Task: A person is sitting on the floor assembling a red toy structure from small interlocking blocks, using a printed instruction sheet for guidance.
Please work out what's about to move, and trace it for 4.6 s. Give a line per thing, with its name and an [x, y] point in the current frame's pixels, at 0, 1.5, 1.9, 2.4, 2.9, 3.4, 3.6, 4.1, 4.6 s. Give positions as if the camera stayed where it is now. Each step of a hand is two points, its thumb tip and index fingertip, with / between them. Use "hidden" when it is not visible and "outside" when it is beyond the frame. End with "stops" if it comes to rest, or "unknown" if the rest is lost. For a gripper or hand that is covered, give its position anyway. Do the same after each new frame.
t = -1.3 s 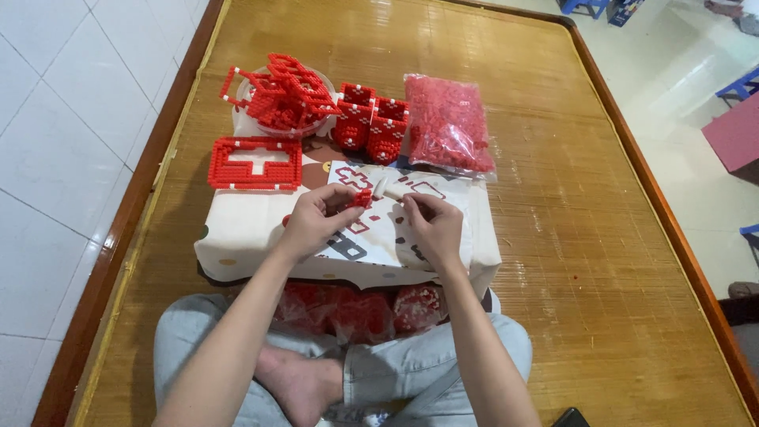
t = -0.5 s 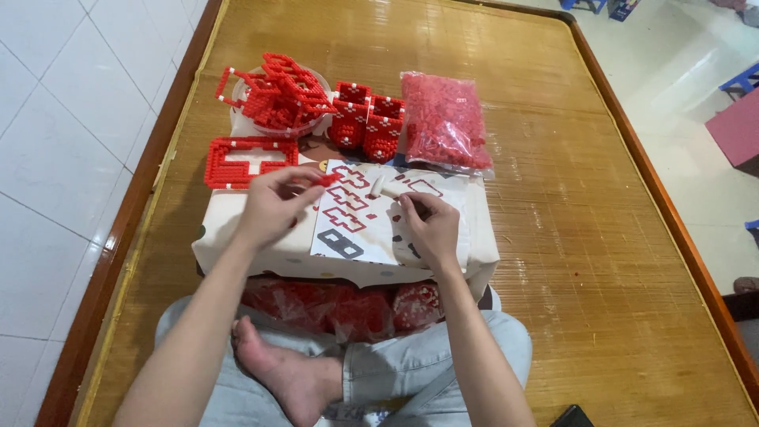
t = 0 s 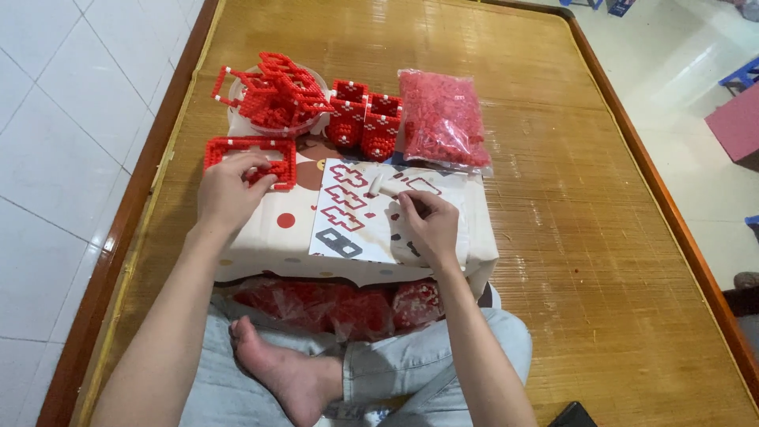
small white mallet: [391, 192] [475, 194] [464, 187] [464, 197] stops
printed instruction sheet: [381, 216] [384, 236] [382, 235] [382, 238] [386, 265] [373, 297] [374, 298] [374, 304] [375, 305]
left hand: [273, 181]/[269, 168] [341, 240]/[341, 219] [344, 235]/[339, 219] [344, 234]/[329, 203] [301, 202]/[304, 230] [262, 215]/[278, 236] [255, 214]/[275, 237] [251, 221]/[272, 240] [255, 222]/[274, 241]
right hand: [403, 197]/[400, 196] [469, 203]/[472, 201] [457, 193]/[454, 188] [442, 201]/[449, 193] [486, 212]/[496, 174] [505, 238]/[504, 197] [525, 232]/[506, 207] [541, 231]/[512, 220] [541, 235]/[513, 223]

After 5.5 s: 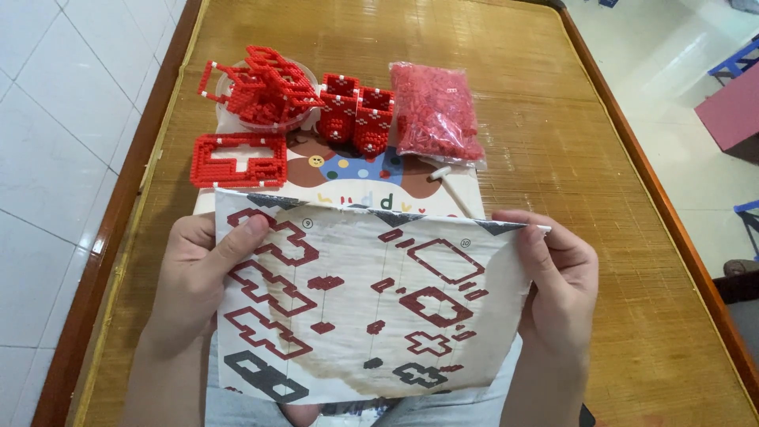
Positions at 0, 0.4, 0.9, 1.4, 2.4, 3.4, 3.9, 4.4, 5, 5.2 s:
printed instruction sheet: [368, 299] [370, 298] [369, 297] [363, 257] [367, 223] stops
left hand: [244, 216]/[266, 237] [248, 217]/[269, 234] [255, 223]/[271, 234] [293, 200]/[296, 225] [340, 218]/[338, 210] [337, 202]/[337, 201] stops
right hand: [533, 226]/[504, 215] [536, 227]/[506, 217] [535, 230]/[511, 216] [458, 215]/[457, 208] [411, 211]/[414, 204] [303, 303]/[309, 314] [298, 302]/[302, 310] [304, 313]/[298, 317] [311, 318]/[303, 319] [312, 311]/[302, 311]

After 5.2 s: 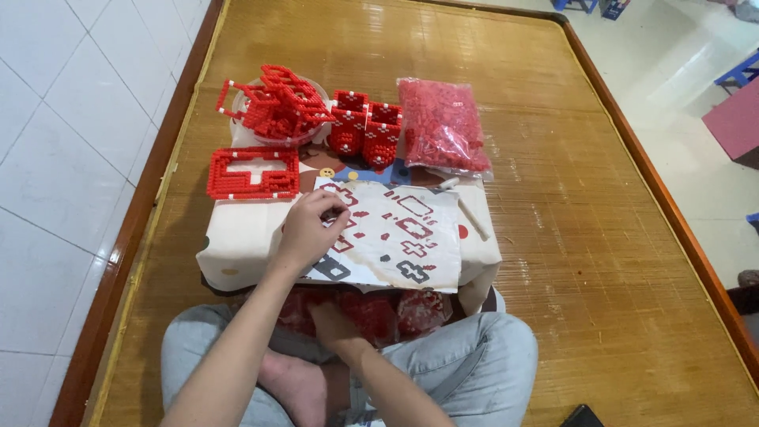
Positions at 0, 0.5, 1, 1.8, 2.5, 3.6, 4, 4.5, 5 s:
tiny red interlocking blocks: hidden hidden hidden [396, 218] [385, 212] [361, 186] [355, 185] [355, 187] [367, 200]
left hand: [345, 215]/[345, 213] [346, 214]/[347, 214] [348, 214]/[347, 213] [345, 214]/[342, 210] [381, 218]/[381, 210] [357, 193]/[366, 185] [355, 193]/[360, 186] [353, 196]/[358, 188] [366, 209]/[370, 198]
right hand: [323, 322]/[312, 322] [312, 301]/[303, 305] [313, 300]/[309, 300] [400, 216]/[398, 211] [411, 210]/[404, 192] [395, 226]/[388, 217] [398, 223]/[390, 216] [395, 225]/[390, 215] [385, 207]/[379, 198]

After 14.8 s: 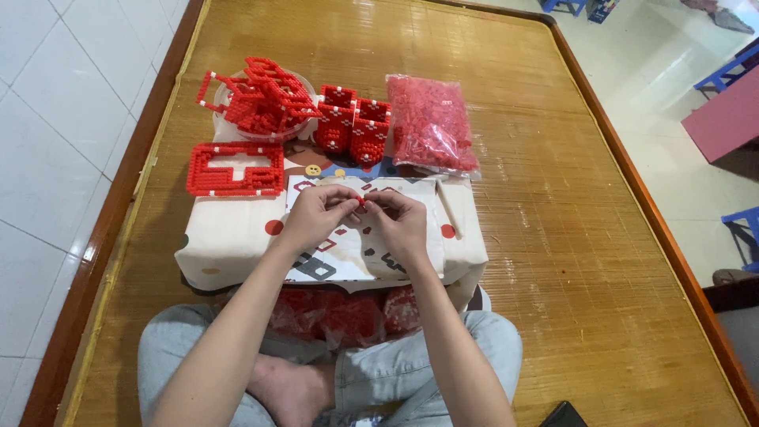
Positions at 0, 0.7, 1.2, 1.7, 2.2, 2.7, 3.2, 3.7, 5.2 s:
small white mallet: [448, 209] [448, 209] [448, 209] [448, 209] [448, 209] [448, 209] [448, 209] [448, 209] [433, 200]
right hand: [367, 205]/[364, 197] [366, 208]/[362, 199] [368, 206]/[365, 195] [368, 205]/[364, 196] [367, 206]/[365, 197] [365, 208]/[362, 199] [368, 207]/[362, 198] [366, 204]/[361, 197] [437, 225]/[436, 212]

